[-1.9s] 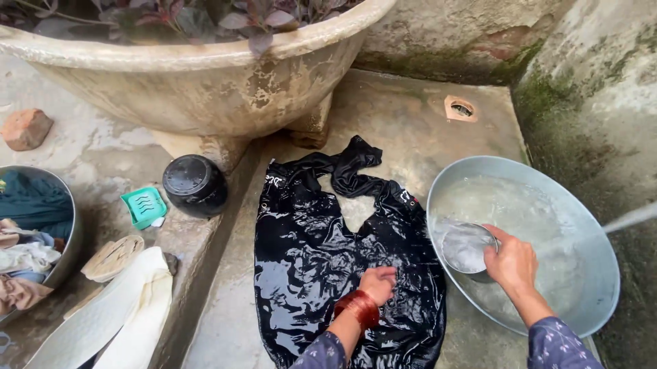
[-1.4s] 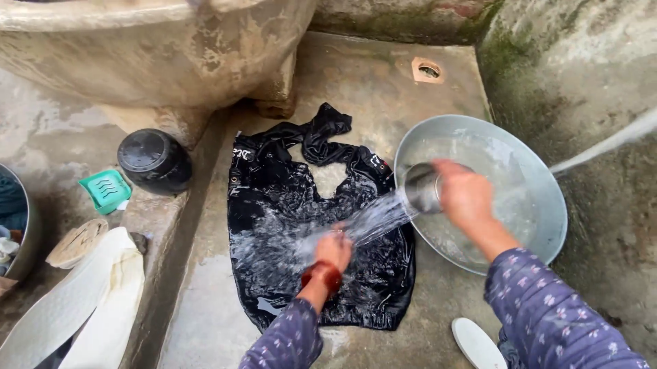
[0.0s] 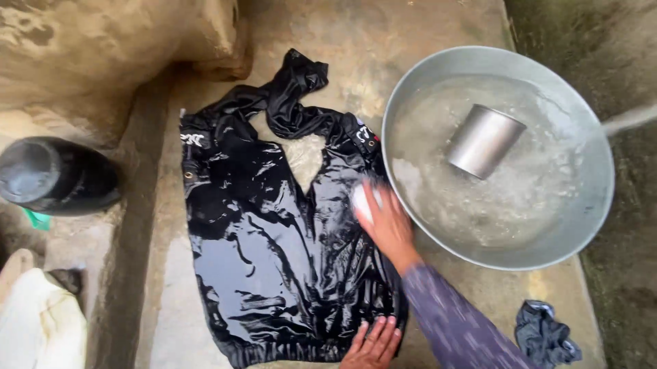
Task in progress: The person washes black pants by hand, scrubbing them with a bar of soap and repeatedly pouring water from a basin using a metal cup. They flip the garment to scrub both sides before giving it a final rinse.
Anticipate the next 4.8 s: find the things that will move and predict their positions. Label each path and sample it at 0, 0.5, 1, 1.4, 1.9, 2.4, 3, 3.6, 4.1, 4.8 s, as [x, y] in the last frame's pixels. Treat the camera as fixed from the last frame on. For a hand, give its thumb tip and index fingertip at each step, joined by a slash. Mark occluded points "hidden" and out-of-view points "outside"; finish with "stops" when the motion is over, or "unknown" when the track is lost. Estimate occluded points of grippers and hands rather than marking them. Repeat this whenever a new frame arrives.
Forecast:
white oval scrub brush: [365, 203] [379, 206] [378, 222] [356, 264] [327, 258] [279, 248] [234, 188] [201, 198] [166, 215] [195, 283]
left hand: [388, 350]/[396, 328] [394, 356]/[400, 335] [394, 363]/[401, 342] [380, 362]/[392, 338] [363, 360]/[373, 336] [326, 353]/[337, 328] [309, 353]/[315, 334] [309, 358]/[315, 337] [301, 363]/[310, 339] [300, 355]/[308, 331]
right hand: [357, 215]/[366, 184] [361, 228]/[371, 193] [364, 239]/[372, 206] [344, 278]/[347, 242] [319, 268]/[320, 231] [277, 267]/[269, 229] [243, 210]/[234, 175] [209, 229]/[202, 191] [183, 252]/[165, 217] [210, 311]/[173, 289]

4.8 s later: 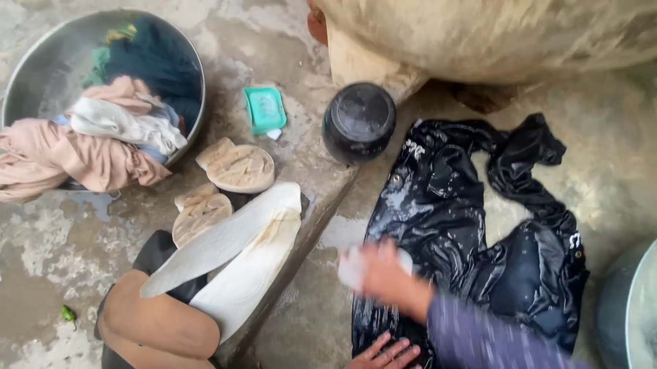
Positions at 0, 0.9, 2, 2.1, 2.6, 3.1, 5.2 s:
white oval scrub brush: [370, 266] [362, 317] [445, 257] [470, 214] [469, 245] outside [452, 251]
left hand: outside/[415, 358] [365, 347]/[352, 323] outside/[448, 359] outside/[447, 360] outside/[444, 368] outside outside
right hand: [359, 293]/[342, 257] [349, 337]/[337, 298] [455, 269]/[469, 237] [469, 227]/[490, 199] [487, 252]/[512, 236] outside [471, 266]/[495, 242]

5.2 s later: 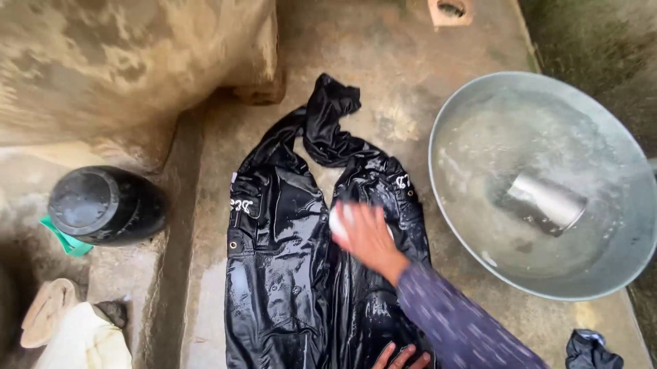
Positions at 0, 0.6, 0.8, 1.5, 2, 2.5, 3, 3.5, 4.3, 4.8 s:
metal cup: [544, 202] [544, 202] [546, 203] [519, 232] outside outside [627, 353] [480, 200] outside outside
white oval scrub brush: [351, 222] [494, 345] stops
left hand: outside/[427, 362] outside/[428, 362] outside/[431, 368] outside/[408, 364] outside [406, 365]/[402, 352] outside outside outside/[321, 328] [256, 351]/[250, 319]
right hand: [337, 239]/[341, 205] [527, 275]/[566, 258] [548, 209]/[553, 219] [517, 264]/[520, 261] outside outside [574, 347]/[565, 296] [477, 230]/[478, 229] outside outside/[364, 333]

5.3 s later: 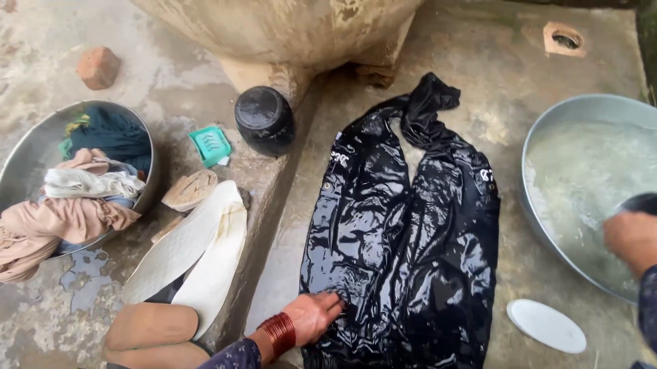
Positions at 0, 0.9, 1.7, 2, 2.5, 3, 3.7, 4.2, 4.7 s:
metal cup: [641, 213] [428, 346] [559, 187] [618, 178] stops
white oval scrub brush: [546, 326] [546, 326] [546, 326] [546, 326] [468, 288] [459, 290] [485, 191] [449, 201] [398, 228]
left hand: [323, 323]/[336, 307] [340, 293]/[340, 287] [350, 340]/[354, 297] [441, 357]/[467, 309] [436, 356]/[454, 333] [428, 342]/[448, 341] [445, 347]/[465, 342] [448, 345]/[468, 336] [386, 341]/[409, 323]
right hand: [588, 230]/[593, 230] [409, 367]/[419, 342] [591, 184]/[608, 192] [527, 285]/[531, 258] [445, 296]/[458, 259] [433, 288]/[447, 247] [464, 194]/[488, 175] [429, 210]/[450, 183] [381, 242]/[389, 205]

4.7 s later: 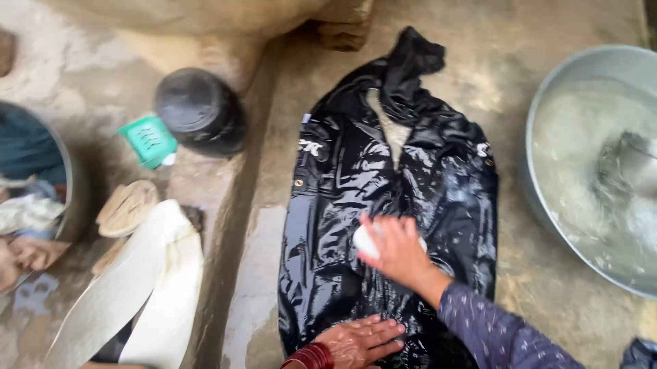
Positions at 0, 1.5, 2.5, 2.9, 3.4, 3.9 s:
black pants: [390, 210] [390, 210] [390, 210] [390, 210] [375, 216] [371, 248]
white oval scrub brush: [380, 242] [279, 318] [322, 297] [314, 165] [451, 288] outside
left hand: [377, 365]/[400, 343] outside/[358, 353] [337, 356]/[360, 341] [344, 338]/[357, 301] [383, 303]/[376, 275] [371, 344]/[362, 349]
right hand: [362, 256]/[367, 214] [261, 330]/[247, 279] [301, 311]/[289, 263] [303, 174]/[321, 147] [433, 270]/[450, 259] outside

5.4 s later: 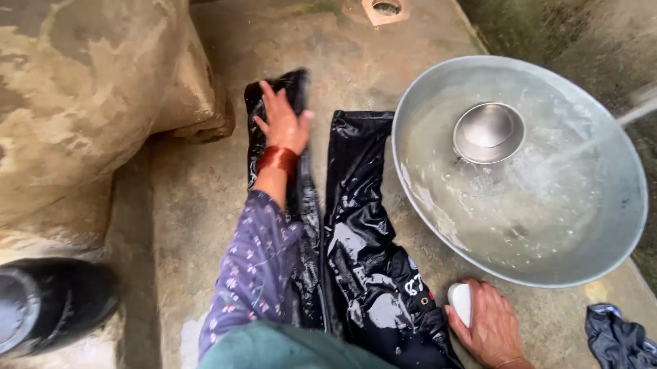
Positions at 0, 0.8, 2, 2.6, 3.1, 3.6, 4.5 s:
black pants: [334, 251] [323, 296] stops
white oval scrub brush: [462, 304] outside outside [366, 350] outside outside [281, 207]
left hand: [311, 110]/[281, 86] outside outside outside outside outside outside
right hand: [449, 311]/[470, 281] outside/[431, 358] outside/[377, 349] [350, 366]/[341, 317] outside/[257, 334] outside/[232, 335] [264, 218]/[275, 185]

